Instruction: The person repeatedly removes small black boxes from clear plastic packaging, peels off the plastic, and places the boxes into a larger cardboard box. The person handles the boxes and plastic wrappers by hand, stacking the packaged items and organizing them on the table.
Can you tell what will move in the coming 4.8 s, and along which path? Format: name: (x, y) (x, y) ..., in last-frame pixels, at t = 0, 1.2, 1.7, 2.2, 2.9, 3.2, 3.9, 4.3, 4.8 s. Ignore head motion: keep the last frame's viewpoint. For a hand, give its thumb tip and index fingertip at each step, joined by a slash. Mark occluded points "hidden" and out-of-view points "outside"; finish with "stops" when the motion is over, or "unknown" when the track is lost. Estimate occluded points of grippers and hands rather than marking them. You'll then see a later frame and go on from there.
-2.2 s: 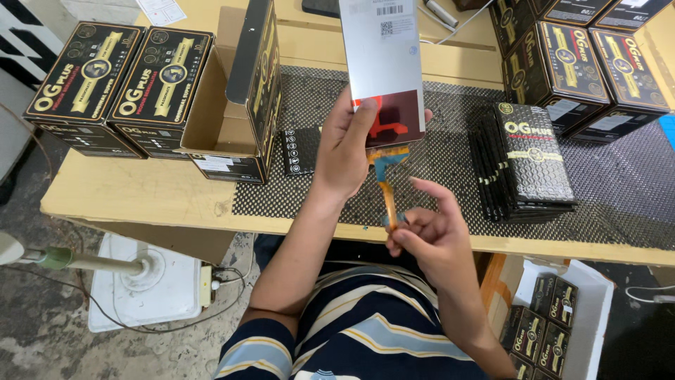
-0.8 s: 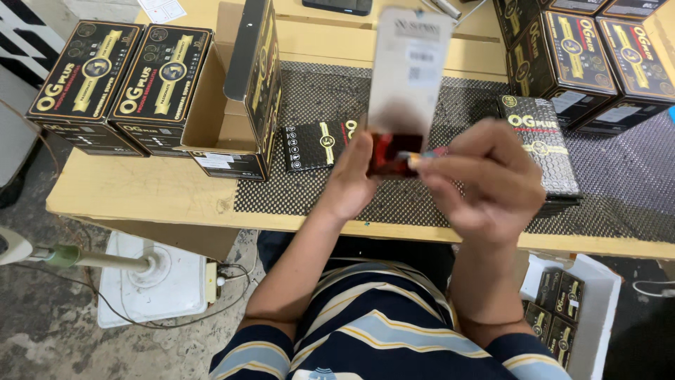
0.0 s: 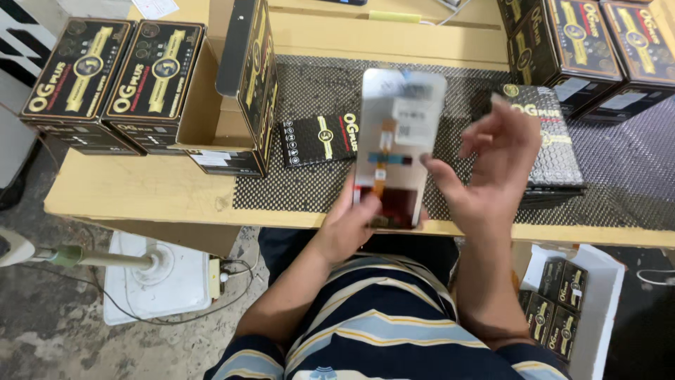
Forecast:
phone screen with printed protective film: (397, 148) (440, 201) (416, 208) (425, 179) (410, 136) (420, 134) (453, 171) (404, 133) (398, 110)
left hand: (379, 202)/(383, 165) (401, 240)/(426, 219) (380, 168)/(404, 160) (445, 250)/(456, 159) (436, 232)/(445, 229) (430, 222)/(440, 219) (421, 202)/(420, 142) (377, 186)/(368, 160) (381, 180)/(375, 154)
right hand: (422, 170)/(483, 115) (474, 204)/(509, 108) (447, 262)/(462, 230) (442, 140)/(421, 117) (406, 104)/(388, 78) (423, 106)/(411, 68) (486, 149)/(483, 104) (489, 89)/(474, 73) (401, 162)/(403, 169)

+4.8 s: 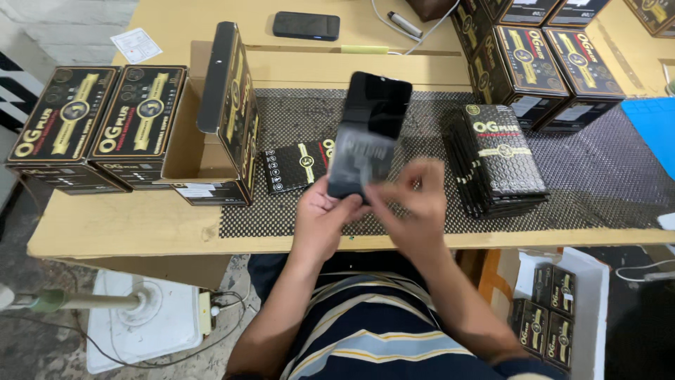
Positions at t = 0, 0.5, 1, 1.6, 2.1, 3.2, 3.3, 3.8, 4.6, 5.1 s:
phone screen with printed protective film: (369, 135) (370, 138) (396, 139) (397, 151) (384, 159) (406, 190) (408, 178) (394, 146) (406, 195) (385, 163)
left hand: (359, 200)/(351, 177) (336, 199)/(331, 157) (342, 176)/(332, 127) (329, 180)/(321, 136) (327, 185)/(323, 147) (343, 188)/(342, 182) (345, 183)/(337, 179) (330, 144)/(318, 147) (343, 188)/(337, 188) (332, 181)/(324, 186)
right hand: (373, 183)/(375, 190) (459, 142)/(458, 145) (467, 187)/(465, 189) (465, 210)/(469, 206) (460, 174)/(463, 160) (479, 164)/(482, 169) (489, 140)/(492, 147) (490, 103)/(490, 111) (496, 104)/(491, 113) (512, 217)/(518, 217)

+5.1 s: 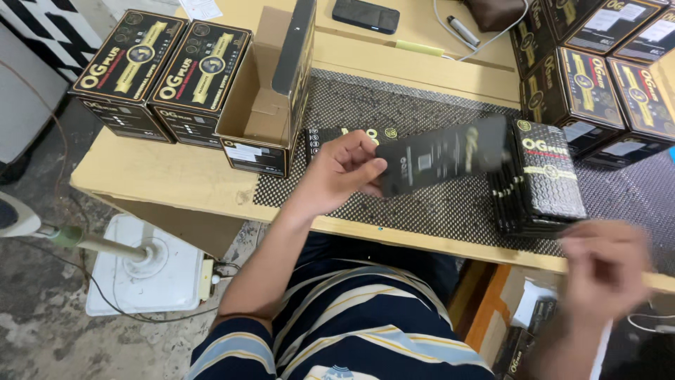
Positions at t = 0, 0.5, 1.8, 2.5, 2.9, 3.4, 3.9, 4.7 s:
phone screen with printed protective film: (443, 155) (439, 144) (416, 128) (429, 146) (430, 148) (481, 153) (498, 165) (560, 198)
black OG Plus bubble sleeve: (343, 137) (343, 137) (343, 137) (343, 137) (343, 137) (343, 137) (343, 137) (477, 193)
left hand: (385, 164)/(376, 167) (384, 182)/(386, 177) (394, 187)/(379, 183) (399, 202)/(385, 196) (401, 203)/(388, 194) (420, 190)/(414, 165) (401, 175)/(410, 142) (444, 242)/(474, 165)
right hand: (559, 235)/(564, 235) (464, 170)/(453, 149) (406, 177)/(415, 151) (426, 163)/(424, 153) (463, 163)/(435, 152) (470, 172)/(488, 160) (487, 181)/(506, 171) (534, 214)/(560, 206)

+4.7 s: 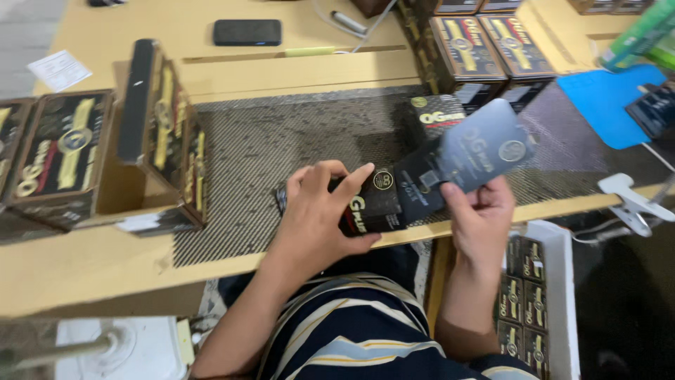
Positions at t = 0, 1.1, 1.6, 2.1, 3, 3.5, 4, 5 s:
black OG Plus bubble sleeve: (353, 206) (451, 125) (429, 146) (327, 188) (344, 184) hidden hidden hidden
stack of black OG Plus sleeves: (435, 121) (446, 143) (429, 145) (333, 153) (345, 150) (497, 173) (386, 80) (277, 182)
black and gold OG Plus cardboard box: (153, 164) (153, 164) (153, 164) (153, 164) (157, 160) (325, 156) (309, 156) (298, 175)
left hand: (369, 245)/(366, 164) (457, 155)/(419, 117) (413, 175)/(387, 125) (315, 205)/(276, 143) (123, 223)/(92, 202) (402, 154)/(393, 146) (246, 156)/(212, 116) (173, 188)/(191, 151)
right hand: (443, 185)/(462, 171) (469, 131)/(472, 118) (446, 163)/(441, 140) (341, 203)/(348, 156) (344, 195)/(345, 167) (511, 202)/(505, 144) (382, 144)/(363, 112) (312, 187)/(318, 126)

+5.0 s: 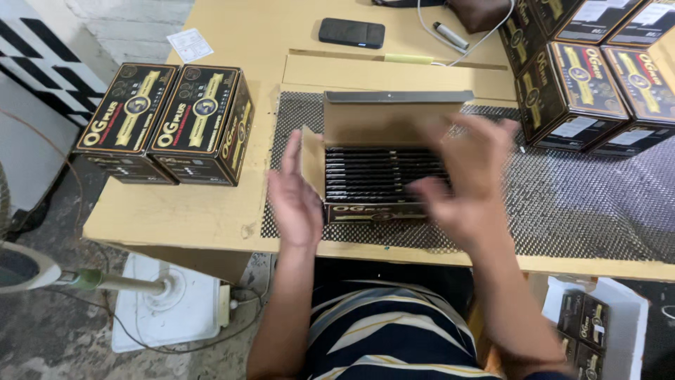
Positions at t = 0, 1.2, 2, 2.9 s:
black and gold OG Plus cardboard box: (388, 174) (394, 181) (591, 182) (614, 190)
left hand: (285, 161)/(304, 131) (351, 202)/(354, 178) (572, 201)/(569, 146) (387, 189)/(389, 172)
right hand: (416, 190)/(435, 134) (438, 233)/(433, 178) (558, 214)/(634, 216) (567, 232)/(594, 256)

